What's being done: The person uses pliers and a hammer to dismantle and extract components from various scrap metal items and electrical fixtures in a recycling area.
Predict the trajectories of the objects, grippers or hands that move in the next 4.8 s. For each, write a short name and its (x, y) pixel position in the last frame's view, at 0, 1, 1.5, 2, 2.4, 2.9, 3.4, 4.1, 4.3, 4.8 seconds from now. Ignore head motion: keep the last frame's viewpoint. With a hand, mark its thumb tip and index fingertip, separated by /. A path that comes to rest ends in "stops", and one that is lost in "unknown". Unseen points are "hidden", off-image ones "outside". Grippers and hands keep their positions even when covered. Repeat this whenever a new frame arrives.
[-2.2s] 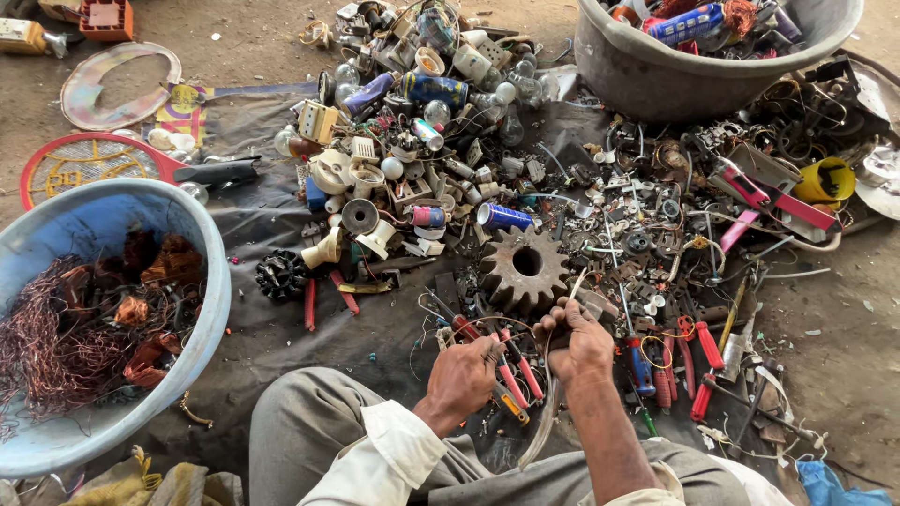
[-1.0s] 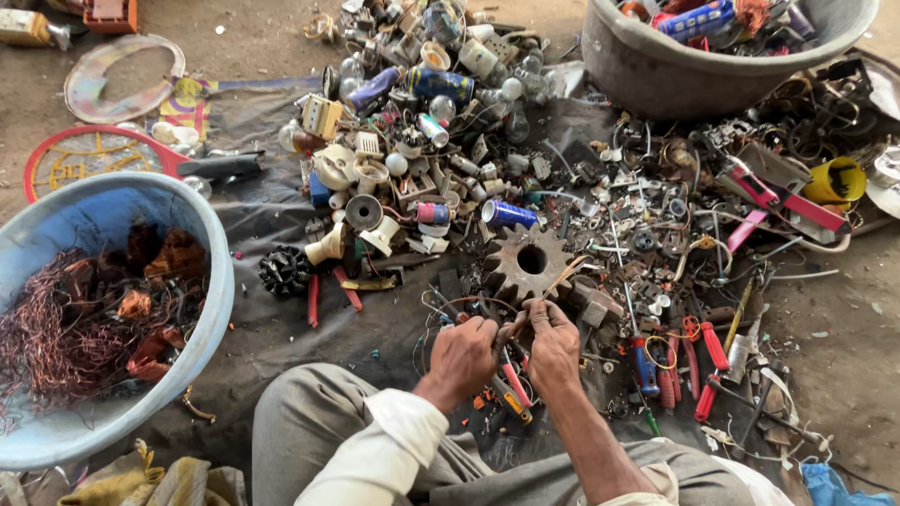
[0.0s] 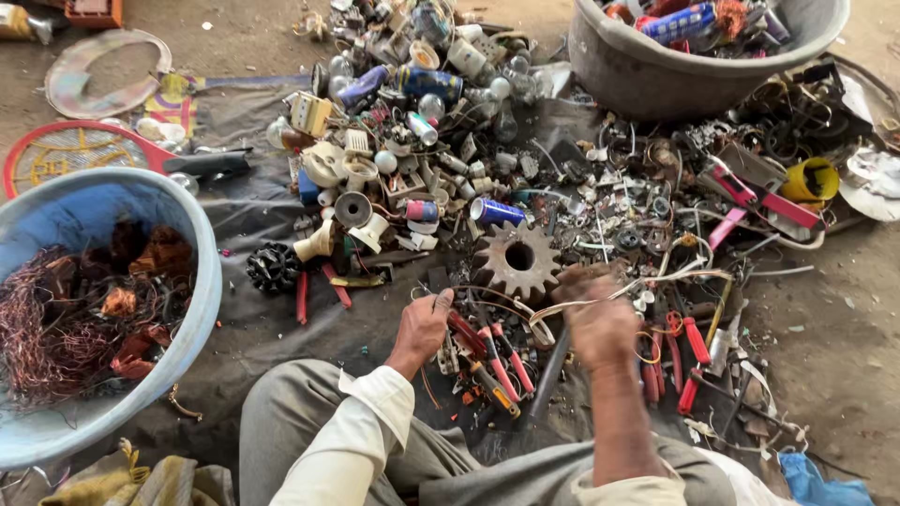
white sheathed cable: (598, 298) (576, 299) (603, 306) (586, 289) (600, 286) (612, 278) (610, 277) (555, 240) (538, 215) (462, 225)
left hand: (448, 290)/(439, 316) (488, 332)/(496, 334) (493, 337)/(500, 336) (492, 336)/(479, 339) (478, 318)/(469, 332) (497, 345)/(496, 365) (519, 386)/(508, 399) (466, 357)/(464, 365) (476, 359)/(475, 355) (465, 234)/(483, 260)
right hand: (607, 282)/(595, 272) (561, 300)/(556, 299) (612, 297)/(603, 290) (606, 284)/(585, 277) (613, 302)/(573, 316) (630, 286)/(594, 313) (623, 286)/(595, 313) (536, 293)/(509, 304) (496, 312)/(482, 322) (455, 343)/(448, 349)

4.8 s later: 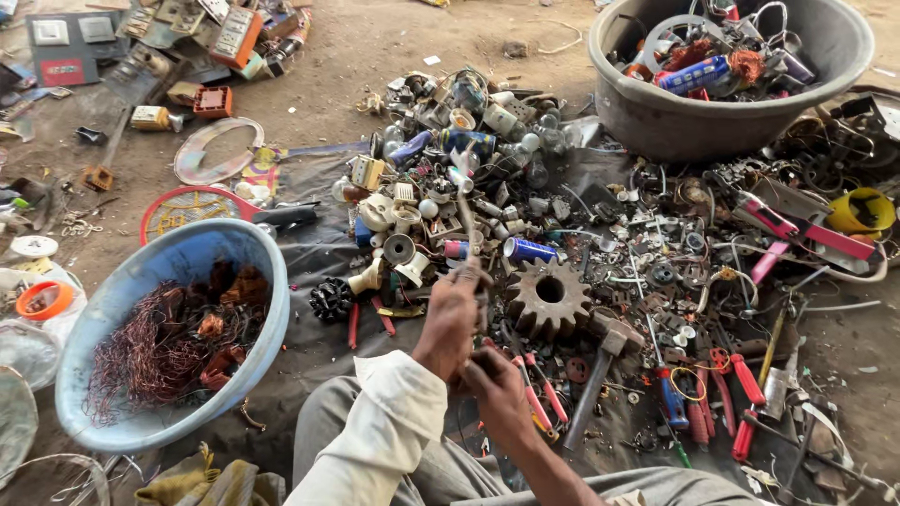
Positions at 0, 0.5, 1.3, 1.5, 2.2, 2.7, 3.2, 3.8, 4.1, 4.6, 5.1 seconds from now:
white sheathed cable: (470, 253) (444, 317) (391, 317) (395, 314) (403, 321) (507, 297) (522, 330) (517, 343) (505, 370) (506, 376) (632, 330)
left hand: (470, 259)/(487, 283) (423, 275)/(435, 296) (382, 300)/(397, 317) (382, 295)/(397, 312) (389, 283)/(406, 297) (473, 342)/(482, 361) (522, 339)/(533, 336) (464, 287)/(472, 291) (438, 277)/(447, 282) (346, 275)/(354, 276) (260, 238)/(269, 239)
right hand: (467, 361)/(461, 367) (473, 360)/(466, 368) (529, 340)/(528, 331) (565, 335)/(561, 319) (650, 40)/(641, 43) (558, 258)/(541, 258) (528, 335)/(515, 337) (553, 332)/(539, 333) (571, 330)/(558, 330) (575, 379)/(563, 379) (629, 328)/(631, 322)

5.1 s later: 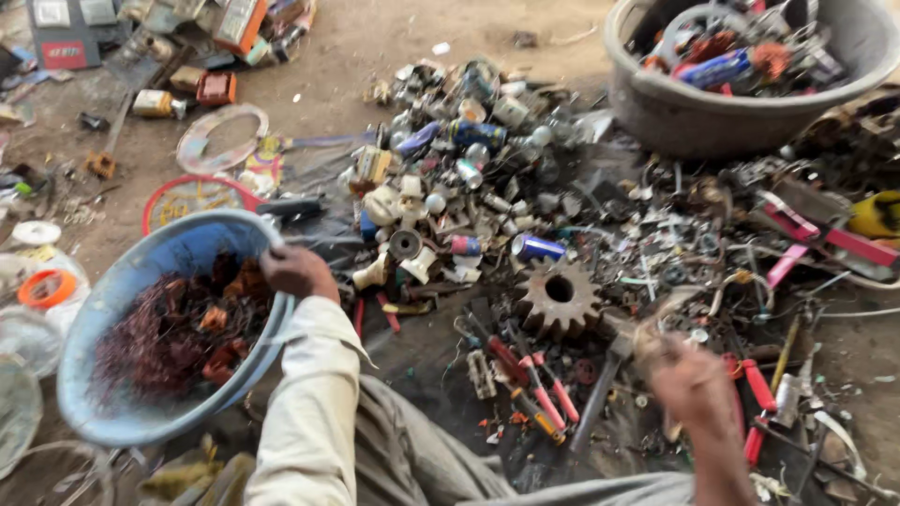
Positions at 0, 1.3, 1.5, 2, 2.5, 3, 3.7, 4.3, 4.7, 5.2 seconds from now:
white sheathed cable: (650, 344) (593, 432) (591, 424) (589, 399) (579, 367) (505, 304) (570, 315) (548, 321) (586, 317) (626, 289)
left hand: (269, 241)/(279, 241) (323, 311)/(324, 311) (346, 297)/(344, 296) (552, 437)/(546, 421) (546, 397)/(526, 376) (520, 357)/(519, 363) (516, 345)/(521, 346) (507, 348)/(512, 354) (438, 309)/(443, 315) (413, 315)/(423, 320)
right hand: (647, 343)/(649, 336) (580, 337)/(585, 330) (580, 329)/(582, 326) (600, 305)/(593, 309) (621, 303)/(603, 302) (575, 329)/(573, 315) (568, 324)/(560, 324) (546, 334)/(540, 339) (577, 346)/(569, 352) (598, 325)/(598, 319)

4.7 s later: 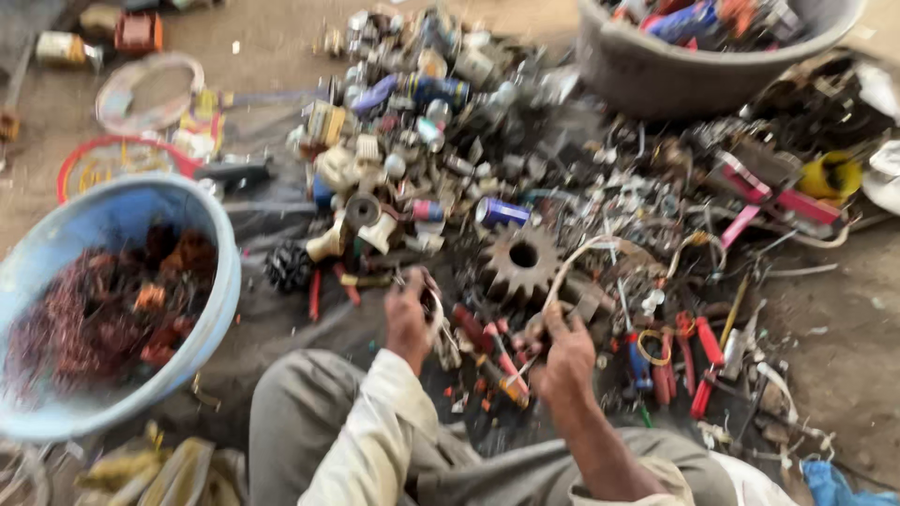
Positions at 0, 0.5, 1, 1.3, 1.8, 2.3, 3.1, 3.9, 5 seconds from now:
white sheathed cable: (562, 274) (600, 246) hidden hidden hidden hidden hidden hidden hidden
blue spray can: (503, 212) (503, 212) (503, 212) (503, 212) (503, 212) (503, 212) (503, 212) (485, 205) (519, 321)
left hand: (412, 273)/(417, 279) (387, 280)/(397, 285) (426, 300)/(428, 298) (464, 303)/(472, 302) (481, 299)/(479, 284) (476, 293)/(475, 289) (420, 277)/(410, 264) (446, 278)/(459, 283) (510, 349)/(522, 319)
right hand: (555, 303)/(548, 309) (573, 282)/(573, 276) (274, 460)/(257, 456) (477, 328)/(481, 309) (525, 289)/(513, 285) (565, 198)/(563, 202) (510, 357)/(516, 348) (488, 232)/(485, 216) (515, 330)/(547, 280)

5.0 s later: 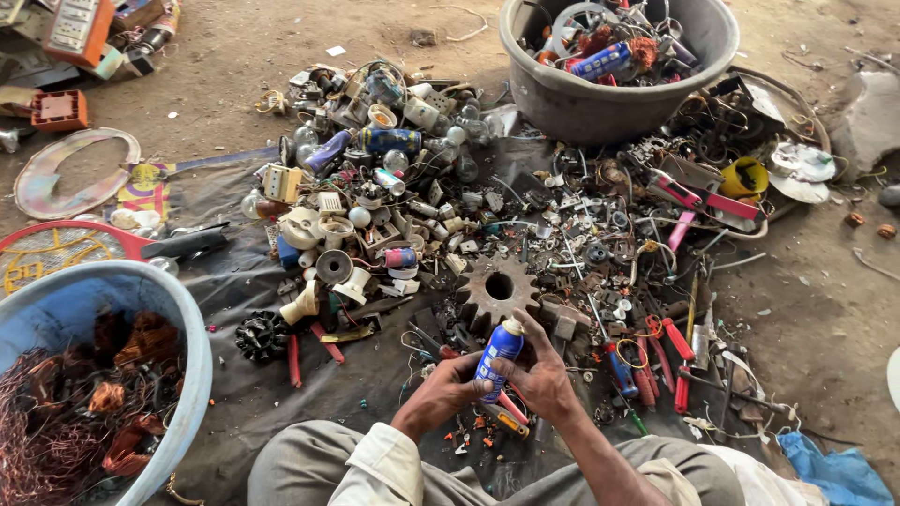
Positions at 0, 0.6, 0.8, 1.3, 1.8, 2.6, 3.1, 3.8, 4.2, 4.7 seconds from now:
blue spray can: (499, 357) (449, 267) (383, 238) (381, 225) (546, 209) (607, 188) (675, 377) outside outside hidden
left hand: (493, 385)/(499, 352) (484, 357)/(486, 350) (488, 362)/(490, 356) (491, 363)/(493, 357) (491, 365)/(491, 357) (493, 363)/(496, 357) (487, 364)/(494, 360) (474, 357)/(474, 355) (476, 360)/(477, 358) (448, 349)/(445, 352)
right hand: (495, 365)/(517, 311) (438, 274)/(468, 223) (377, 247)/(396, 194) (382, 237)/(400, 189) (537, 205)/(578, 163) (602, 183)/(685, 134) (681, 376)/(703, 364) outside (547, 395)/(548, 373) (498, 379)/(507, 371)

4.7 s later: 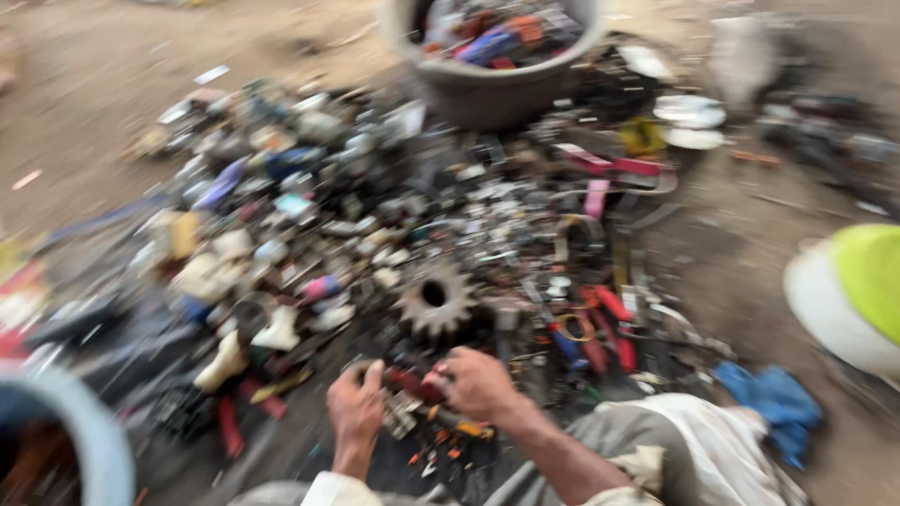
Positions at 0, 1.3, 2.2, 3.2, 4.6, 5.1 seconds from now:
small pink and blue can: (321, 288) (396, 335) (411, 318) (417, 320) (405, 317) (407, 318)
metal hammer: (503, 330) (502, 351) (501, 342) (592, 322) (444, 315) (480, 319)
left hand: (377, 364)/(377, 368) (399, 358)/(388, 352) (405, 333)/(389, 323) (408, 335)/(394, 324) (395, 333)/(387, 313) (395, 332)/(388, 316)
right hand: (431, 382)/(440, 372) (479, 347)/(497, 320) (486, 335)/(486, 342) (563, 323)/(543, 326) (453, 338)/(468, 349) (469, 337)/(478, 339)

